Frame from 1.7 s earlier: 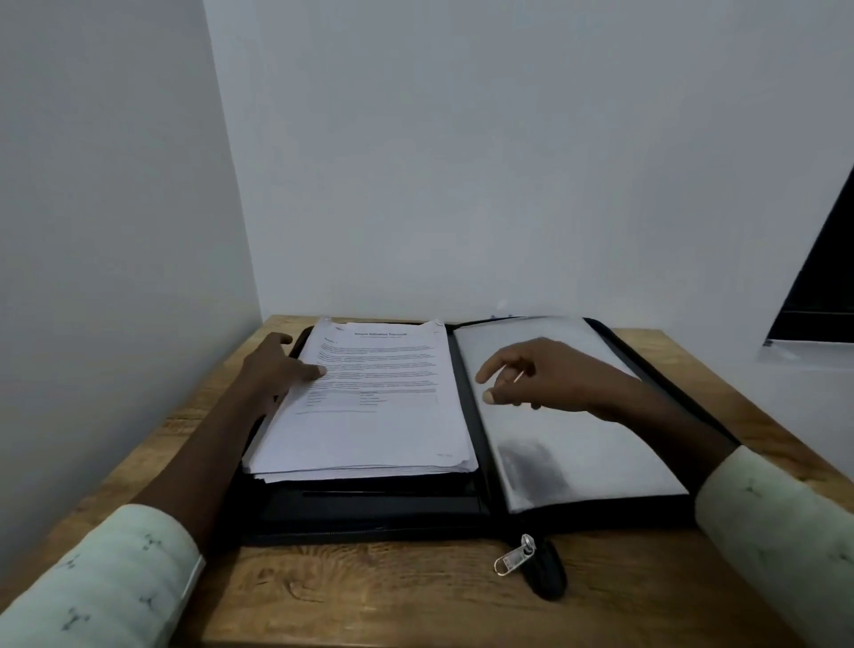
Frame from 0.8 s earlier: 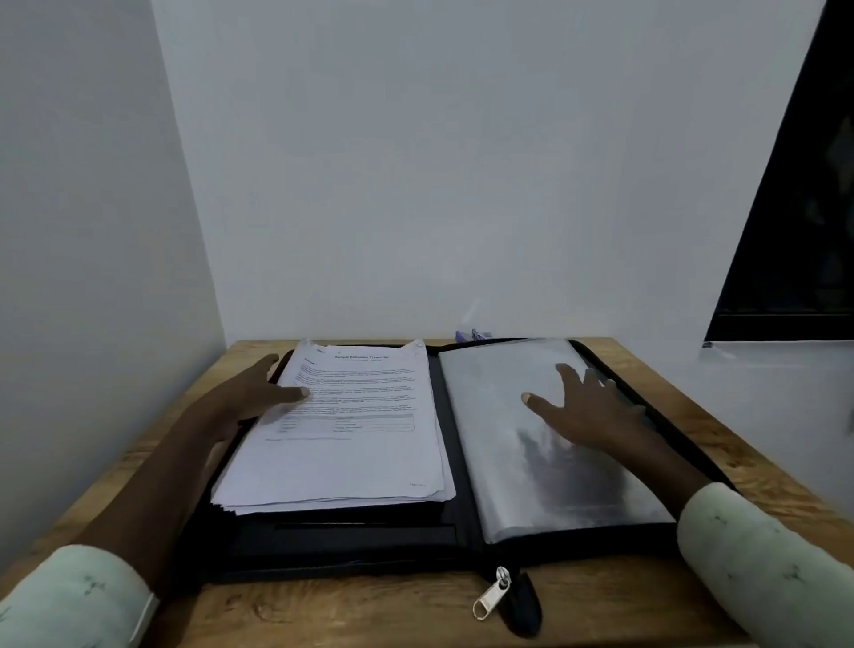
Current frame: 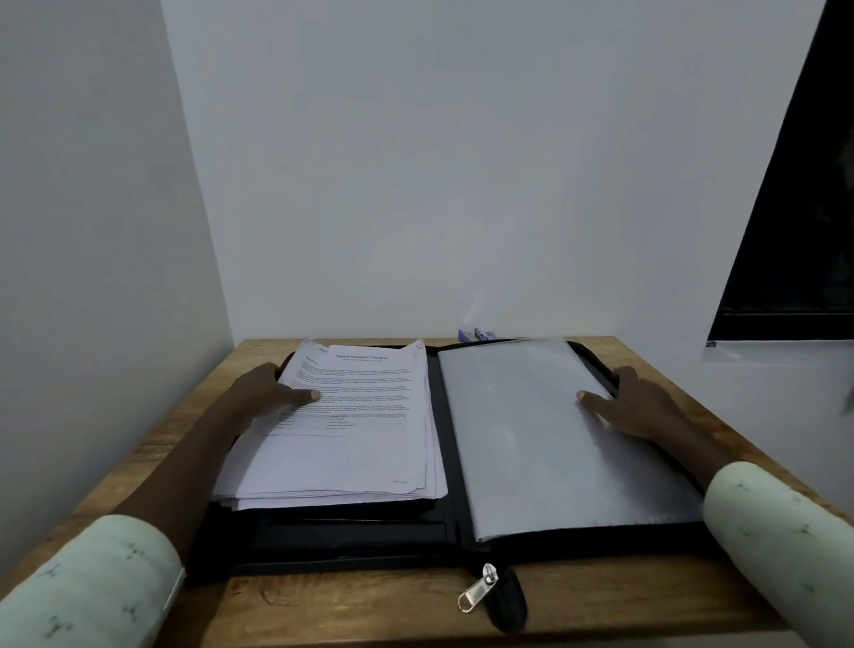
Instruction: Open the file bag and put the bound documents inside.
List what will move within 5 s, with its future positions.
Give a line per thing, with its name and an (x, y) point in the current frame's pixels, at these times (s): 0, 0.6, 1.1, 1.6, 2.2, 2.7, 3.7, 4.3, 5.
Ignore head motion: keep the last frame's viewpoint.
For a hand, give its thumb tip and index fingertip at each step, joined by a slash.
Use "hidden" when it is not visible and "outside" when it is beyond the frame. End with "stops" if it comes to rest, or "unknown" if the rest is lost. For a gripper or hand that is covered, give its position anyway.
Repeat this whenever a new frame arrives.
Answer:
black zippered file bag with clear sleeves: (451, 457) (401, 498) (421, 479) (421, 479) (421, 479) (421, 479) (421, 479) (442, 414) (440, 419)
bound Education Transcript document: (343, 418) (300, 453) (310, 448) (353, 419) (381, 397) (459, 316) (602, 267) (551, 275) (544, 273)
left hand: (320, 396)/(292, 389) (302, 371)/(275, 359) (288, 371)/(273, 371) (326, 323)/(325, 324) (342, 328)/(342, 329) (413, 275)/(421, 274) (468, 364)/(457, 346) (497, 365)/(492, 359) (499, 374)/(489, 366)
right hand: (575, 393)/(616, 381) (480, 385)/(496, 396) (480, 371)/(490, 385) (432, 334)/(449, 351) (433, 350)/(420, 338) (510, 294)/(496, 290) (585, 299)/(583, 302) (550, 306)/(552, 301) (547, 306)/(547, 303)

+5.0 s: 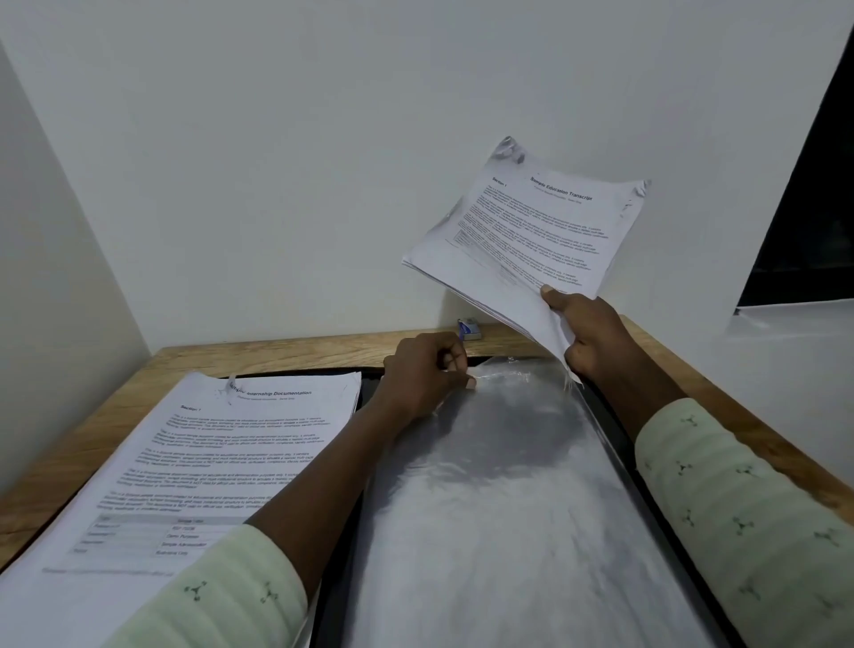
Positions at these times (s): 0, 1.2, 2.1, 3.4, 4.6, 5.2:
black zippered file bag with clear sleeves: (367, 514) (353, 524) (340, 519) (346, 511) (339, 509) (329, 507)
bound Education Transcript document: (534, 243) (500, 146) (503, 245) (474, 273) (472, 348) (478, 381)
left hand: (478, 385)/(464, 376) (472, 376)/(483, 375) (439, 380)/(431, 358) (413, 376)/(407, 370) (456, 376)/(443, 376) (461, 366)/(454, 369)
right hand: (539, 288)/(539, 282) (514, 200)/(527, 184) (530, 275)/(531, 250) (497, 298)/(492, 286) (520, 320)/(509, 323) (515, 314)/(503, 308)

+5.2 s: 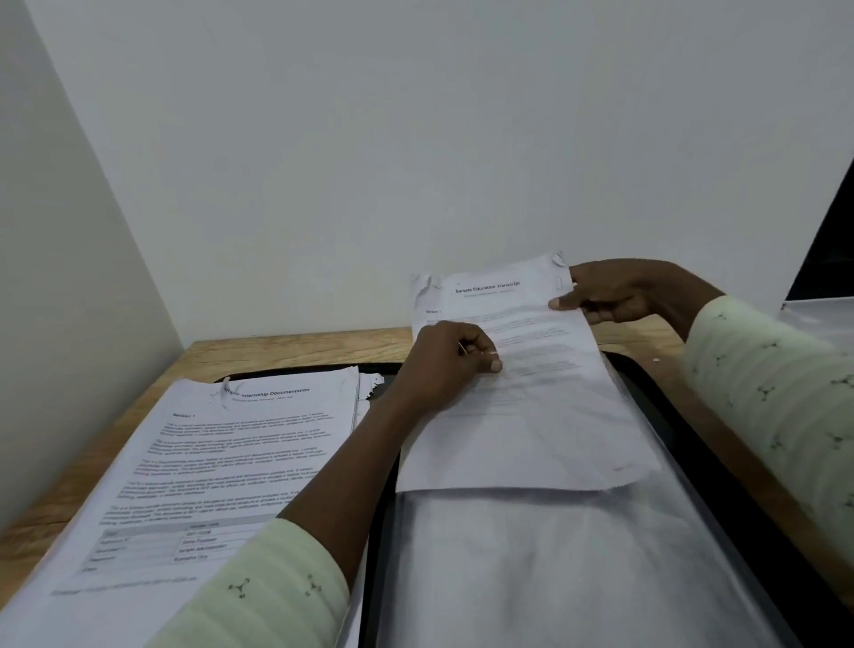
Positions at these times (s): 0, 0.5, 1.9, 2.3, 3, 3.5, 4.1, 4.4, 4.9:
black zippered file bag with clear sleeves: (384, 508) (391, 515) (385, 569) outside outside outside outside hidden hidden
bound Education Transcript document: (514, 377) (537, 419) (566, 521) (569, 508) (576, 523) (574, 516) (554, 471) (256, 510) (248, 512)
bound Internship Documentation stack: (213, 488) (213, 488) (213, 488) (257, 515) (209, 519) (223, 532) (117, 465) outside (242, 449)
left hand: (499, 361)/(492, 364) (494, 345)/(495, 353) (491, 332)/(484, 328) (251, 374)/(206, 354) (175, 410)/(162, 416) (209, 447)/(221, 429) (110, 345)/(144, 321) outside/(48, 178) (223, 300)/(244, 272)
right hand: (552, 307)/(540, 301) (542, 312)/(552, 308) (585, 387)/(608, 403) (548, 351)/(536, 376) (545, 402)/(536, 414) (560, 413)/(548, 421) (538, 332)/(512, 357) (270, 334)/(272, 371) (450, 287)/(399, 327)

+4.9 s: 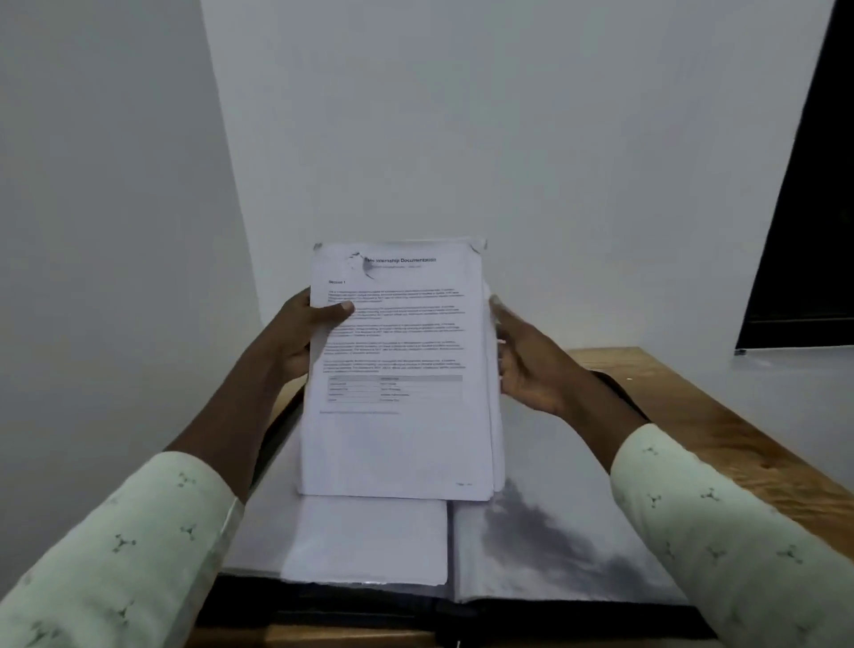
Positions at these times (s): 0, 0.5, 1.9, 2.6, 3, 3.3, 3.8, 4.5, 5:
black zippered file bag with clear sleeves: (451, 521) (451, 521) (459, 448) (455, 454) (454, 452) (452, 454) (455, 454) (454, 451) (454, 442)
bound Internship Documentation stack: (398, 367) (470, 284) (578, 269) (550, 247) (528, 228) (521, 259) (562, 250) (545, 285) (537, 283)
left hand: (358, 311)/(362, 298) (419, 240)/(422, 226) (519, 386)/(503, 380) (511, 386)/(521, 380) (517, 386)/(541, 377) (526, 385)/(535, 374) (536, 382)/(546, 374) (499, 382)/(500, 378) (509, 369)/(503, 364)
right hand: (489, 306)/(456, 331) (518, 278)/(511, 259) (604, 270)/(604, 268) (579, 249)/(579, 242) (557, 243)/(559, 235) (544, 275)/(545, 271) (585, 268)/(592, 261) (573, 281)/(575, 273) (565, 283)/(564, 275)

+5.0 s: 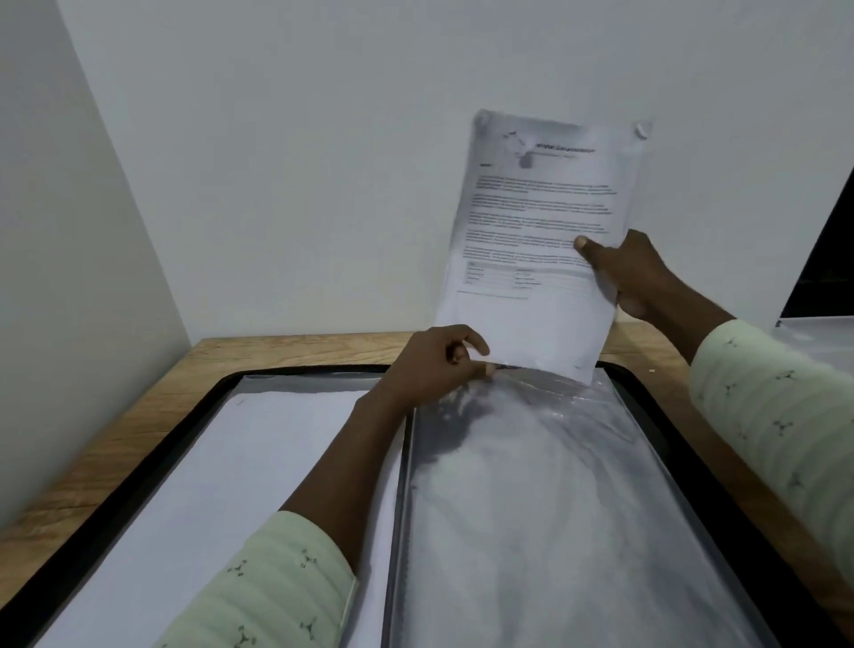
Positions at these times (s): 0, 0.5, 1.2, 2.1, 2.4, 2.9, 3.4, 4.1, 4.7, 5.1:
black zippered file bag with clear sleeves: (403, 501) (411, 510) (465, 509) (410, 507) (410, 512) (411, 508) (406, 504) stops
bound Internship Documentation stack: (536, 243) (512, 297) (523, 277) (533, 289) (538, 299) (529, 288) (534, 286) (536, 282) (533, 301) (536, 296)
left hand: (493, 368)/(485, 360) (541, 375)/(523, 377) (598, 361)/(593, 357) (476, 379)/(465, 377) (467, 376)/(460, 373) (444, 392)/(453, 391) (441, 395)/(442, 391) (442, 395)/(430, 385) (452, 361)/(453, 352) (455, 353)/(455, 357)
right hand: (575, 243)/(573, 231) (540, 322)/(526, 303) (559, 310)/(544, 289) (562, 294)/(548, 282) (560, 325)/(553, 310) (559, 309)/(548, 294) (566, 333)/(555, 315) (577, 334)/(552, 308) (571, 326)/(551, 295) (570, 312)/(562, 276)

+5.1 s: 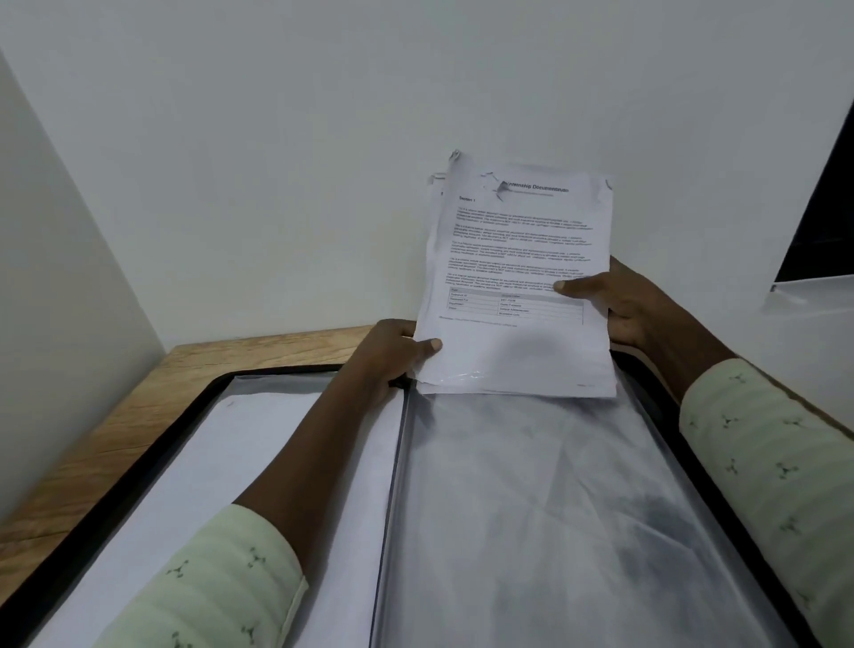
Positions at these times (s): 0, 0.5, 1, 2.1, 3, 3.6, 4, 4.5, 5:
bound Internship Documentation stack: (518, 278) (519, 277) (535, 158) (453, 216) (540, 177) (521, 163) (516, 183) (523, 214) (525, 242)
left hand: (437, 343)/(437, 348) (424, 349)/(427, 362) (434, 246)/(434, 247) (423, 327)/(422, 305) (497, 374)/(486, 371) (478, 380)/(476, 367) (495, 373)/(525, 348) (507, 366)/(511, 365) (445, 374)/(446, 369)
right hand: (554, 292)/(544, 255) (555, 278)/(550, 254) (578, 175)/(584, 149) (498, 271)/(494, 254) (566, 237)/(569, 218) (545, 226)/(547, 203) (524, 246)/(526, 230) (540, 273)/(539, 256) (552, 297)/(552, 273)

